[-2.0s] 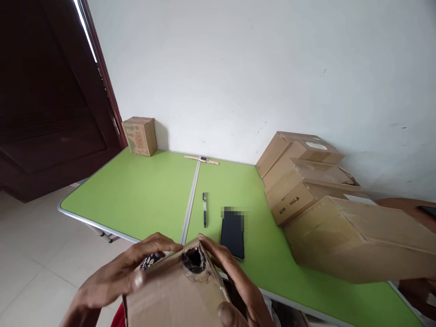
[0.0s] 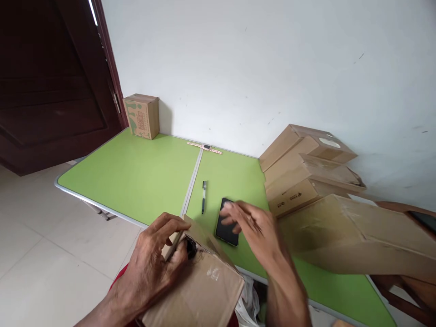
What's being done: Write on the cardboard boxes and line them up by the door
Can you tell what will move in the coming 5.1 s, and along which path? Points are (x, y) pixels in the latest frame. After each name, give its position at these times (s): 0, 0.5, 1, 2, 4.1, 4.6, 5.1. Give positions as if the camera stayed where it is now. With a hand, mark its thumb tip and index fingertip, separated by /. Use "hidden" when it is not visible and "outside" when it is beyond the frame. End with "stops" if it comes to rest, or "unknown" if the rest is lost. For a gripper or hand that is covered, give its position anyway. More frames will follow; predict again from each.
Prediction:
plain cardboard box with corner hole: (193, 283) (196, 281) (195, 294) (197, 279) hidden hidden (193, 287)
pen with black grip: (204, 197) (199, 197) (262, 283) (216, 183) (205, 192) stops
smartphone: (228, 223) (228, 223) (228, 223) (228, 223) (199, 282) hidden hidden
left hand: (181, 239)/(195, 232) (182, 255)/(195, 227) (181, 279)/(197, 227) (182, 273)/(194, 226) unknown
right hand: (221, 207)/(218, 221) (199, 190)/(200, 201) (228, 270)/(219, 265) (207, 186)/(209, 191) (249, 288)/(219, 259) unknown

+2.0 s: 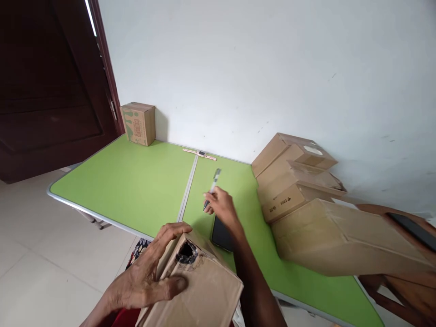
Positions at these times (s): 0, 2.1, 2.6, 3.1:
plain cardboard box with corner hole: (194, 286) hidden hidden (190, 294)
pen with black grip: (212, 189) (201, 198) stops
smartphone: (221, 235) (196, 287) hidden hidden
right hand: (203, 191)/(205, 197) (244, 292)/(216, 264) unknown

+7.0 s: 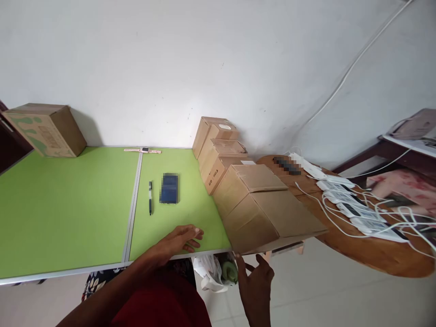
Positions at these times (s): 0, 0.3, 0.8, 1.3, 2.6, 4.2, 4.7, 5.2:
green-printed coconut cardboard box: (46, 131) (46, 131) (46, 131) (46, 131) (50, 211) (38, 289) (23, 309) outside
left hand: (201, 226)/(204, 236) (163, 226)/(171, 233) (62, 183)/(57, 181) (58, 157)/(49, 154) unknown
right hand: (238, 250)/(251, 251) (217, 260)/(225, 278) (95, 219)/(92, 221) (83, 167)/(91, 154) (101, 223)/(108, 202) (144, 208)/(127, 225) (121, 241)/(132, 217) (131, 278)/(128, 236)

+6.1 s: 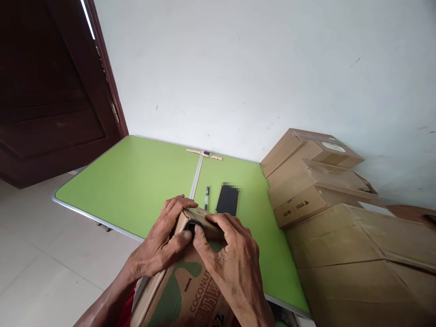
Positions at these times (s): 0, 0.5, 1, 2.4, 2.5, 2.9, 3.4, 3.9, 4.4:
green-printed coconut cardboard box: (184, 275) (188, 257) (188, 260) (188, 270) (193, 268) (187, 257) (186, 255) (186, 256) (193, 262)
pen with black grip: (206, 199) (206, 199) (217, 193) (233, 230) (265, 205) (203, 191) (207, 195) stops
smartphone: (228, 201) (228, 201) (228, 201) (228, 201) (228, 201) (228, 201) (228, 201) (227, 198) (278, 223)
left hand: (190, 229)/(200, 208) (163, 215)/(174, 210) (176, 238)/(178, 205) (185, 246)/(185, 209) (186, 245)/(184, 209) (181, 233)/(176, 208) (178, 230)/(173, 205) (177, 230)/(172, 206) (184, 235)/(180, 207)
right hand: (199, 225)/(202, 224) (220, 201)/(220, 213) (214, 194)/(217, 204) (230, 218)/(227, 216) (256, 194)/(247, 196) (197, 196)/(201, 198) (207, 198)/(212, 200) (218, 204)/(228, 203) (275, 233)/(270, 220)

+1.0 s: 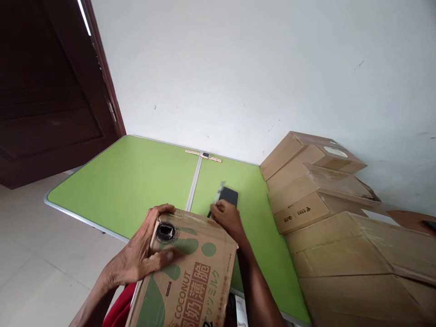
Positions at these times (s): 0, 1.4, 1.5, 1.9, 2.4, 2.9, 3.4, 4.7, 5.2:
green-printed coconut cardboard box: (185, 274) (185, 286) (190, 284) (184, 271) (183, 268) (183, 269) (190, 276) (169, 291) (186, 277)
pen with black grip: (217, 199) hidden (278, 235) (202, 199) (207, 206) stops
smartphone: (229, 200) (229, 200) (229, 200) (229, 200) (229, 200) (226, 203) (281, 233) (214, 303) (257, 231)
left hand: (173, 250)/(175, 212) (182, 258)/(182, 217) (183, 256)/(181, 217) (178, 244)/(173, 215) (175, 241)/(170, 212) (174, 240)/(169, 213) (181, 246)/(177, 214) (184, 252)/(183, 216) (177, 238)/(173, 213)
right hand: (213, 199)/(216, 210) (231, 231)/(227, 228) (258, 203)/(249, 205) (195, 200)/(199, 202) (205, 202)/(210, 203) (216, 208)/(227, 207) (277, 242)/(271, 228) (261, 278)/(192, 271) (266, 223)/(255, 224)

